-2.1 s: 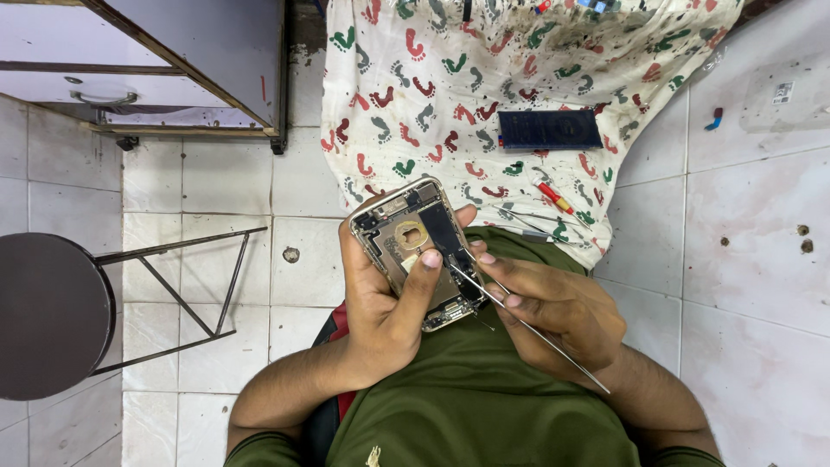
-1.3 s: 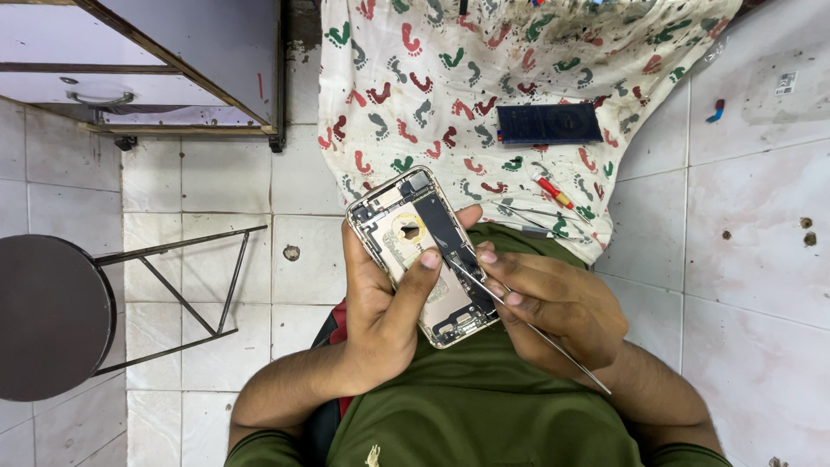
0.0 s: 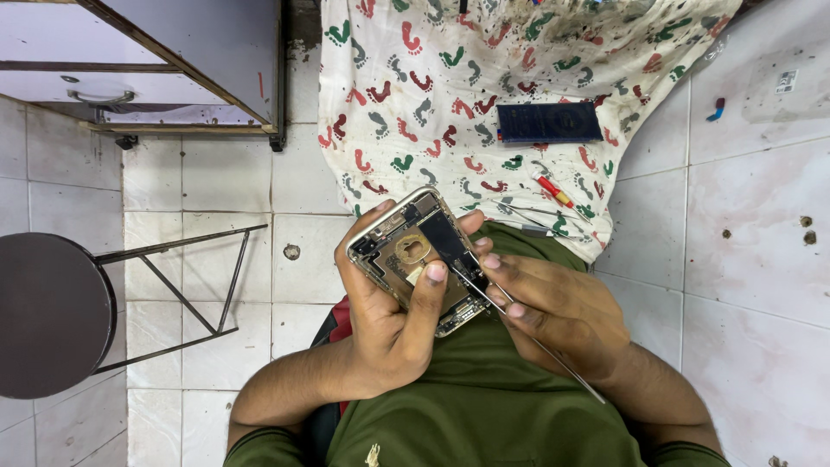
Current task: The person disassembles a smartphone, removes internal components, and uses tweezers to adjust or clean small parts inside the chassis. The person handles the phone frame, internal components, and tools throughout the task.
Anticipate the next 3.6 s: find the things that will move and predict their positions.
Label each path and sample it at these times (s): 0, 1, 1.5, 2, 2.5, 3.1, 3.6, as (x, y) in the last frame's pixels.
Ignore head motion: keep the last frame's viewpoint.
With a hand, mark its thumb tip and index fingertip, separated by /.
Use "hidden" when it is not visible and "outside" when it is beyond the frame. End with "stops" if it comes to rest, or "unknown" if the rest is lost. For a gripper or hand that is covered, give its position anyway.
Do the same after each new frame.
long metal tweezers: (528, 335) (522, 339) (526, 341) (527, 338) (544, 330) (523, 326) (586, 335)
left hand: (433, 267)/(394, 217) (436, 266)/(402, 206) (431, 266)/(399, 213) (432, 263)/(397, 207) (433, 265)/(396, 205) (434, 255)/(408, 212) (435, 250)/(409, 202)
right hand: (489, 295)/(506, 300) (492, 295)/(504, 301) (491, 301)/(500, 299) (489, 297)/(508, 302) (493, 295)/(535, 296) (487, 287)/(518, 293) (518, 295)/(543, 286)

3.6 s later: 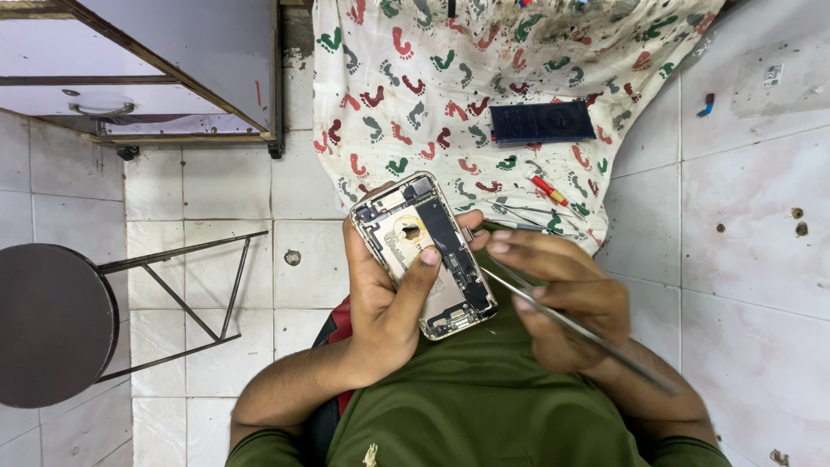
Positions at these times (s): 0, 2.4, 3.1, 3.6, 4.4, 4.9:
opened gold smartphone chassis: (423, 256) (427, 190) (443, 203) (445, 198) (517, 273) (520, 262)
long metal tweezers: (577, 330) hidden (580, 226) (565, 230) (603, 225) (567, 294)
left hand: (428, 248)/(402, 202) (431, 178)/(420, 145) (452, 201)/(433, 156) (440, 206)/(407, 158) (483, 224)/(530, 212) (470, 229)/(519, 198)
right hand: (511, 291)/(534, 282) outside (548, 208)/(529, 201) (520, 235)/(550, 220) (547, 213)/(587, 217) (505, 279)/(552, 295)

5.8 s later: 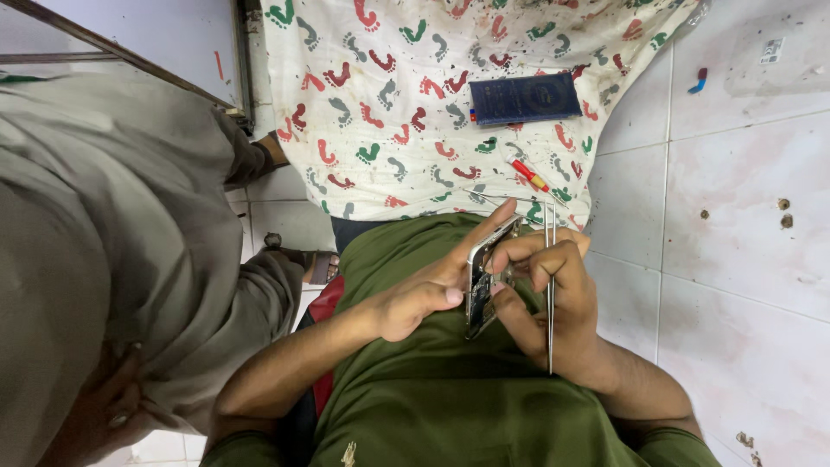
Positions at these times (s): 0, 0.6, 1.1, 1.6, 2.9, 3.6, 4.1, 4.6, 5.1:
opened gold smartphone chassis: (492, 275) (496, 282) (483, 281) (472, 270) (441, 242) (415, 203) (383, 178) (416, 167) (438, 183)
long metal tweezers: (550, 288) (560, 303) (541, 307) (524, 308) (583, 350) (578, 210) (492, 230) (479, 238) (479, 238)
small flat metal blade: (509, 223) (509, 223) (509, 223) (509, 223) (509, 223) (509, 223) (507, 243) (504, 271) (500, 310)
left hand: (464, 298)/(501, 207) (474, 290)/(509, 250) (463, 268)/(496, 238) (439, 250)/(478, 237) (401, 214)/(475, 196) (360, 175)/(438, 152) (339, 154)/(401, 132) (364, 137)/(445, 117) (377, 180)/(462, 131)
right hand: (501, 282)/(537, 282) (510, 281)/(542, 289) (504, 282)/(525, 289) (468, 287)/(508, 298) (592, 327)/(549, 309) (537, 229)/(542, 212) (513, 241)/(509, 223) (505, 234)/(503, 219) (506, 317)/(523, 291)

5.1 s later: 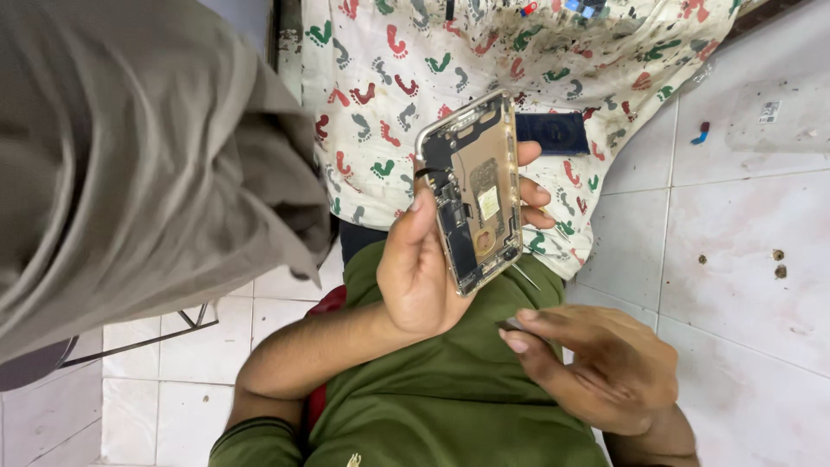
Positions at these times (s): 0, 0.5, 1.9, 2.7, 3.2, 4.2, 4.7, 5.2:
opened gold smartphone chassis: (473, 195) (474, 238) (506, 267) (470, 321) (478, 334) (478, 335) (475, 337) (472, 353)
small flat metal blade: (514, 324) (536, 290) (534, 242) (490, 279) (499, 296) (564, 309) (537, 288) (520, 277)
left hand: (418, 186)/(499, 150) (406, 220)/(512, 193) (463, 260)/(526, 225) (447, 298)/(494, 289) (449, 330)/(490, 317) (444, 318)/(506, 298) (429, 300)/(501, 278) (433, 301)/(498, 263)
right hand: (521, 331)/(540, 306) (530, 310)/(529, 294) (507, 286)/(522, 259) (492, 333)/(481, 292) (505, 343)/(492, 310) (560, 323)/(567, 309) (547, 290)/(558, 276) (530, 288)/(535, 268)

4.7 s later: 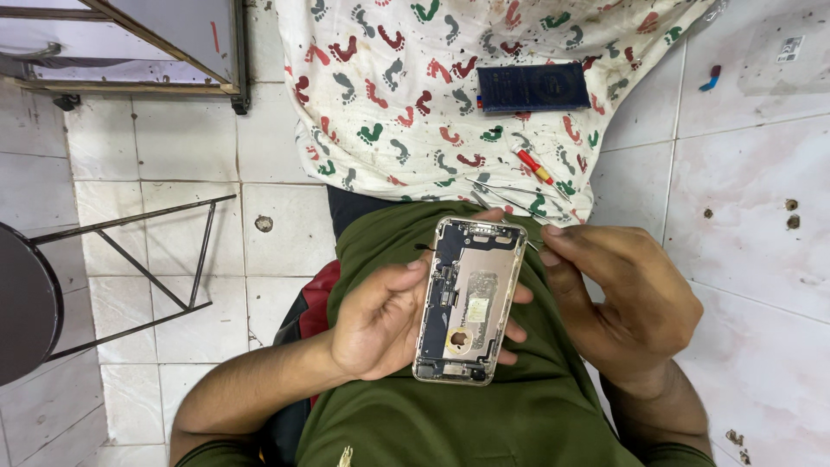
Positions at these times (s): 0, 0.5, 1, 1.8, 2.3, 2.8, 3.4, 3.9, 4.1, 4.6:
opened gold smartphone chassis: (469, 301) (467, 318) (462, 312) (455, 309) stops
small flat metal blade: (537, 245) (518, 234) (504, 228) (512, 232) (516, 238) (515, 240) stops
left hand: (419, 263)/(497, 236) (422, 265)/(494, 221) (415, 260)/(484, 217) (414, 255)/(486, 219) (414, 255)/(490, 225) (417, 254)/(491, 227) (410, 253)/(488, 223) (411, 253)/(485, 221) (413, 252)/(483, 220) (421, 260)/(490, 228)
right hand: (547, 247)/(560, 230) (528, 246)/(534, 223) (531, 252)/(527, 241) (535, 249)/(533, 232) (536, 250)/(531, 229) (536, 252)/(523, 228) (529, 248)/(534, 221) (523, 249)/(525, 228) (520, 260)/(520, 244) (532, 253)/(522, 229)

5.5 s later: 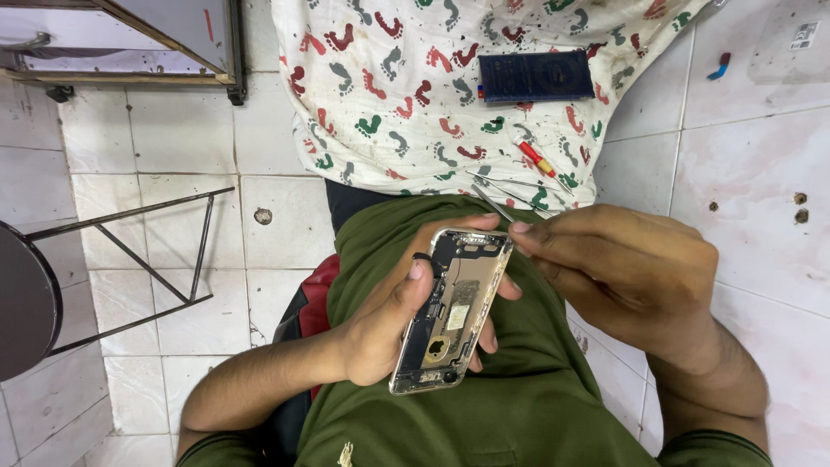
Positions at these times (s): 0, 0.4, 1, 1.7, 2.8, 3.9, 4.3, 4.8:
small flat metal blade: (512, 239) (518, 244) (552, 256) (520, 248) (517, 221) (494, 220) (490, 227) (509, 229)
left hand: (414, 260)/(487, 220) (416, 262)/(493, 228) (404, 267)/(491, 227) (405, 278)/(483, 226) (422, 295)/(483, 225) (415, 269)/(474, 211) (422, 276)/(474, 214) (418, 296)/(479, 221)
right hand: (539, 253)/(527, 233) (541, 260)/(530, 235) (567, 257)/(571, 228) (541, 275)/(531, 250) (504, 257)/(515, 231) (485, 248)/(500, 232) (484, 251)/(497, 234) (490, 262)/(511, 238)

